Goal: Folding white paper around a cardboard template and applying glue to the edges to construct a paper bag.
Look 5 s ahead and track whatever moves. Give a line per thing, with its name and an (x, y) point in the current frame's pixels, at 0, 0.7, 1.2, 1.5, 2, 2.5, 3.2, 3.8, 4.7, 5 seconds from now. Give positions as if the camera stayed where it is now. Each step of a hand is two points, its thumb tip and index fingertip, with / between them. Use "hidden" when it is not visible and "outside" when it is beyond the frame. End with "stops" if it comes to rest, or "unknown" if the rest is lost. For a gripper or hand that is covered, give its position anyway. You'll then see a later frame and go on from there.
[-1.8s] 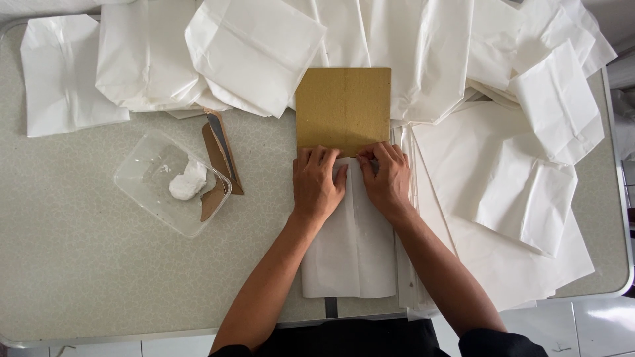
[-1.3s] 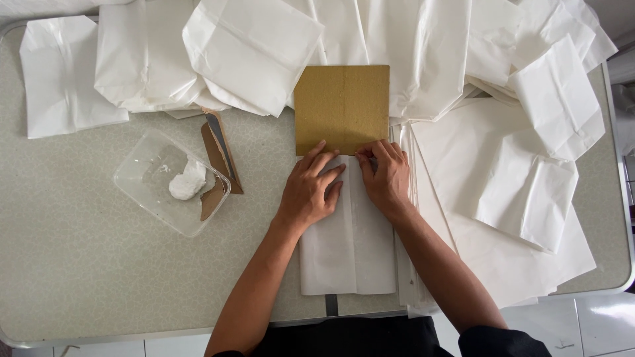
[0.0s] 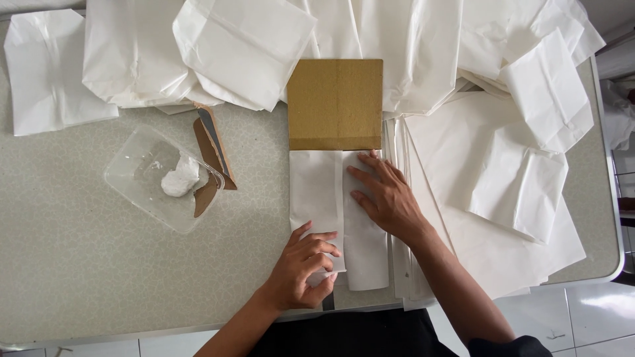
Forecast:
left hand: (332, 274)/(327, 276) (335, 276)/(331, 276) (318, 273)/(334, 260) (316, 270)/(334, 250) (335, 268)/(334, 254) (326, 202)/(334, 185) (331, 194)/(336, 172) (327, 192)/(328, 173) (344, 310)/(340, 230) (346, 275)/(333, 277)
right hand: (354, 193)/(350, 169) (353, 191)/(348, 167) (355, 189)/(348, 166) (354, 189)/(347, 165) (362, 186)/(359, 157) (347, 274)/(352, 282) (349, 286)/(352, 288) (357, 166)/(358, 158) (348, 151)/(346, 145) (348, 151)/(347, 146)

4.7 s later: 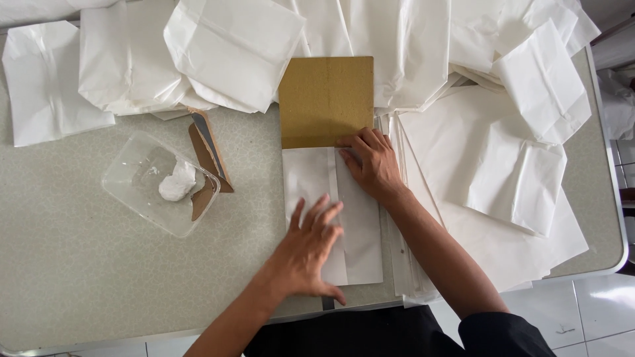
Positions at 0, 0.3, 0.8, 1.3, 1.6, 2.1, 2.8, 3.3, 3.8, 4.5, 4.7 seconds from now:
left hand: (344, 309)/(338, 230) (344, 274)/(332, 276) (308, 270)/(309, 273) (340, 279)/(336, 278) (347, 283)/(340, 279) (340, 279)/(335, 279) (350, 276)/(346, 277) (330, 210)/(339, 196) (325, 200)/(325, 170) (339, 222)/(329, 169) (339, 228)/(329, 173)
right hand: (343, 150)/(342, 144) (344, 151)/(342, 145) (341, 154)/(342, 146) (341, 152)/(344, 146) (342, 151)/(345, 144) (353, 146)/(352, 145) (345, 166)/(342, 154) (340, 169)/(342, 153) (341, 169)/(341, 154) (341, 161)/(341, 148) (341, 160)/(342, 146)

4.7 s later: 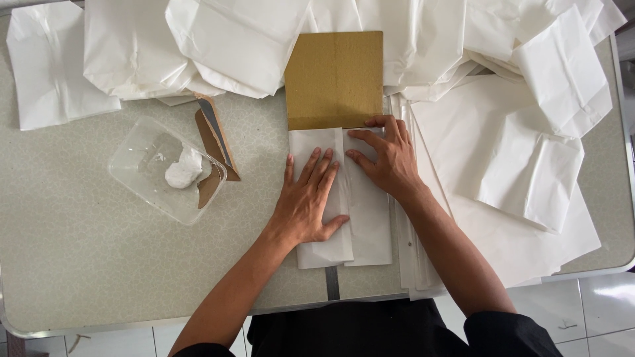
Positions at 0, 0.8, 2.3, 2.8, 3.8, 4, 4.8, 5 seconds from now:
left hand: (347, 219)/(337, 163) (351, 277)/(347, 181) (334, 169)/(338, 143) (335, 173)/(337, 145) (337, 169)/(341, 145) (334, 167)/(341, 145) (329, 167)/(339, 143) (331, 168)/(336, 148)
right hand: (349, 150)/(351, 135) (349, 150)/(351, 135) (334, 197)/(338, 176) (339, 179)/(349, 178) (340, 167)/(339, 135) (344, 154)/(341, 133) (341, 153)/(340, 133) (304, 163)/(303, 146)

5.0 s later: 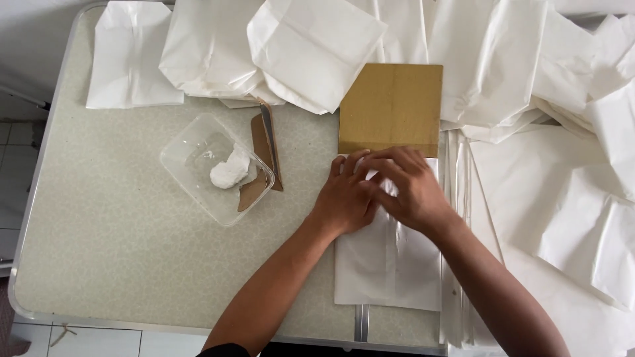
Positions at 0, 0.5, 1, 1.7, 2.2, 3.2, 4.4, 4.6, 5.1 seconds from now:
white paper sheet: (387, 232) (391, 229) (396, 226) (386, 232) (386, 231) (384, 231) (372, 216) stops
small cardboard glue spreader: (252, 190) (244, 200) (235, 192) (408, 171) (399, 154) (396, 198) (393, 205) (389, 219) (384, 280)
left hand: (379, 196)/(387, 175) (381, 194)/(393, 172) (381, 193)/(394, 172) (376, 193)/(375, 173) (377, 195)/(374, 173) (377, 195)/(369, 180) (363, 182)/(364, 165) stops
right hand: (358, 184)/(360, 166) (246, 206)/(246, 195) (234, 188)/(228, 188) (405, 181)/(405, 188) (402, 168)/(397, 174) (400, 213)/(399, 219) (396, 218)/(391, 221) (395, 235)/(390, 237) (382, 299)/(394, 302)

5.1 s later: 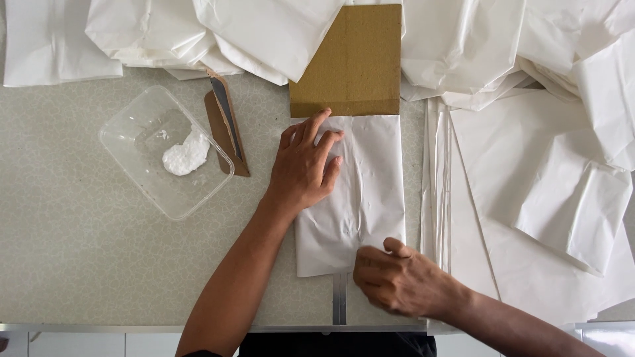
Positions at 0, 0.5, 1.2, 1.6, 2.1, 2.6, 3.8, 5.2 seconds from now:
white paper sheet: (349, 194) (350, 196) (344, 213) (357, 188) (349, 201) (365, 203) (356, 193) (406, 148)
ochre cardboard template: (347, 61) (347, 61) (347, 61) (347, 61) (347, 61) (353, 69) (368, 27) (264, 74)
small cardboard glue spreader: (363, 260) (361, 143) (299, 181) (185, 196) (204, 191) stops
left hand: (338, 156)/(338, 139) (336, 159)/(336, 142) (342, 147)/(334, 150) (341, 143)/(339, 147) (333, 142)/(337, 138) (349, 163)/(368, 159) (321, 130)/(300, 98) (222, 129)/(298, 90)
right hand: (361, 280)/(373, 282) (366, 157)/(360, 164) (324, 179)/(316, 190) (202, 178)/(199, 184) (299, 147)/(299, 140) (383, 95)/(410, 67) (398, 116)/(402, 53) (435, 83)/(425, 64)

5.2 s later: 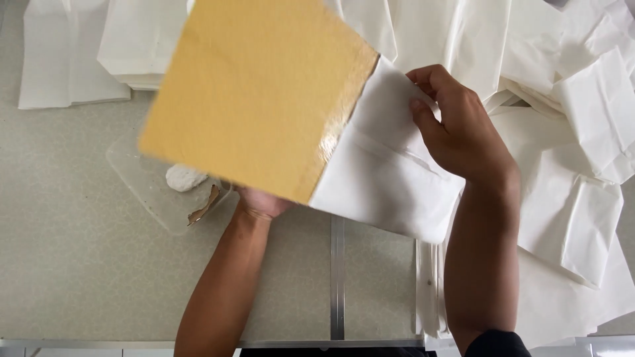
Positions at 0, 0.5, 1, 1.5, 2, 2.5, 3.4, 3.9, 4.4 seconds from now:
white paper sheet: (395, 164) (441, 162) (378, 121) (365, 146) (350, 178) (355, 195) (352, 196) (353, 199) (354, 201)
ochre cardboard template: (260, 97) (274, 266) (339, 262) (338, 286) (347, 311) (352, 318) stops
left hand: (221, 147)/(293, 110) (265, 177)/(311, 200) (319, 206)/(326, 191) (313, 170)/(323, 163) (313, 169)/(323, 157) (331, 173)/(333, 169) (330, 173)/(325, 170) (334, 176)/(328, 171) (337, 176)/(330, 173)
right hand: (420, 103)/(411, 86) (334, 151)/(336, 158) (392, 88)/(398, 63) (417, 97)/(443, 45) (382, 138)/(389, 98) (369, 140)/(370, 111) (367, 129)/(367, 119) (366, 130)/(365, 111) (365, 139)/(361, 115)

